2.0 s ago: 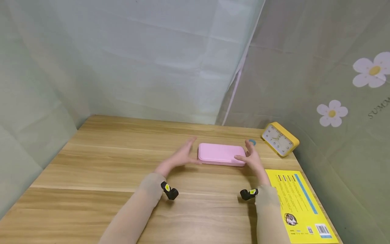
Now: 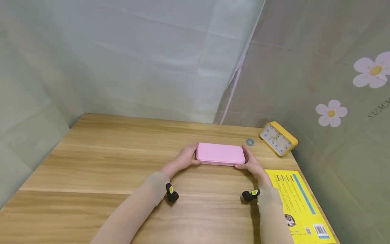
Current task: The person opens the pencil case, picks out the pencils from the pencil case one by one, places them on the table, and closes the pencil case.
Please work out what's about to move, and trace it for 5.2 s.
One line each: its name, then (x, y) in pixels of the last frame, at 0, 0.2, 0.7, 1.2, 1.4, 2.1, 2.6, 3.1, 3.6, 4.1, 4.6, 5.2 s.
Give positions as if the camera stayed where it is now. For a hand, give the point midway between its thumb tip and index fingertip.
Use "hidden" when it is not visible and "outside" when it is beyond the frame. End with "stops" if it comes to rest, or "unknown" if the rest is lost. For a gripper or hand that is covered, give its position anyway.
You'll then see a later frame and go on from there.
left hand: (194, 153) (194, 153) (195, 151) (196, 150) (198, 147) (198, 131) (196, 133) (194, 137) (193, 137) (193, 136) (199, 134) (204, 142)

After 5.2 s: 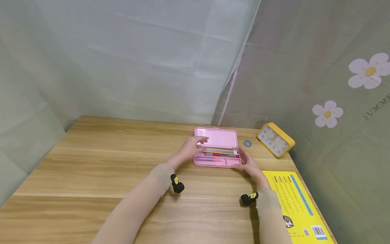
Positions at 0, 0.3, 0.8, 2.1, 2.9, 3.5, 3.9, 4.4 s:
yellow pencil: hidden hidden hidden (218, 150) (217, 150) (205, 147) (184, 142) (168, 144)
left hand: (201, 143) (200, 147) (200, 150) (200, 148) (200, 147) (184, 142) (165, 138) (148, 141)

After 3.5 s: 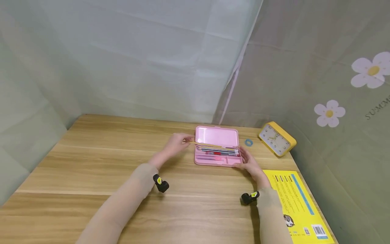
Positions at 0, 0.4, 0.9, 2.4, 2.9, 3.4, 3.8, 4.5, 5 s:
yellow pencil: (206, 145) (186, 140) (170, 142) (168, 147) stops
left hand: (185, 140) (167, 136) (150, 139) (149, 144) (149, 144) (157, 140) (173, 137) (200, 135) (202, 138)

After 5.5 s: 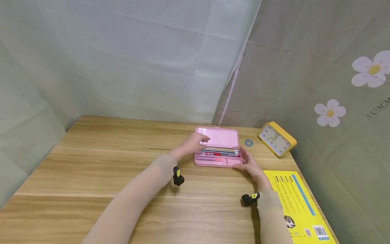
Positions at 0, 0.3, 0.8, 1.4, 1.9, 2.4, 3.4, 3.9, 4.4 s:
yellow pencil: (218, 148) (218, 148) (218, 148) (218, 149) (218, 149) (218, 150) (219, 149) (216, 146) (205, 141)
left hand: (202, 143) (201, 146) (200, 147) (201, 146) (202, 147) (202, 147) (201, 146) (198, 143) (184, 139)

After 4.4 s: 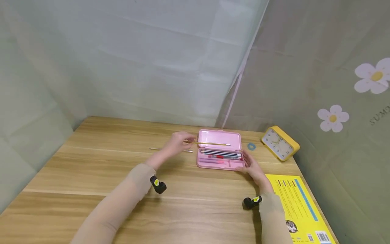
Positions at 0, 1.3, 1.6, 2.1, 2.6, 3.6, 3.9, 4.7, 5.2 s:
yellow pencil: (208, 143) (170, 149) stops
left hand: (187, 141) (150, 146) (150, 148) (151, 149) (152, 150) (152, 151) (155, 150) (190, 144) (202, 145)

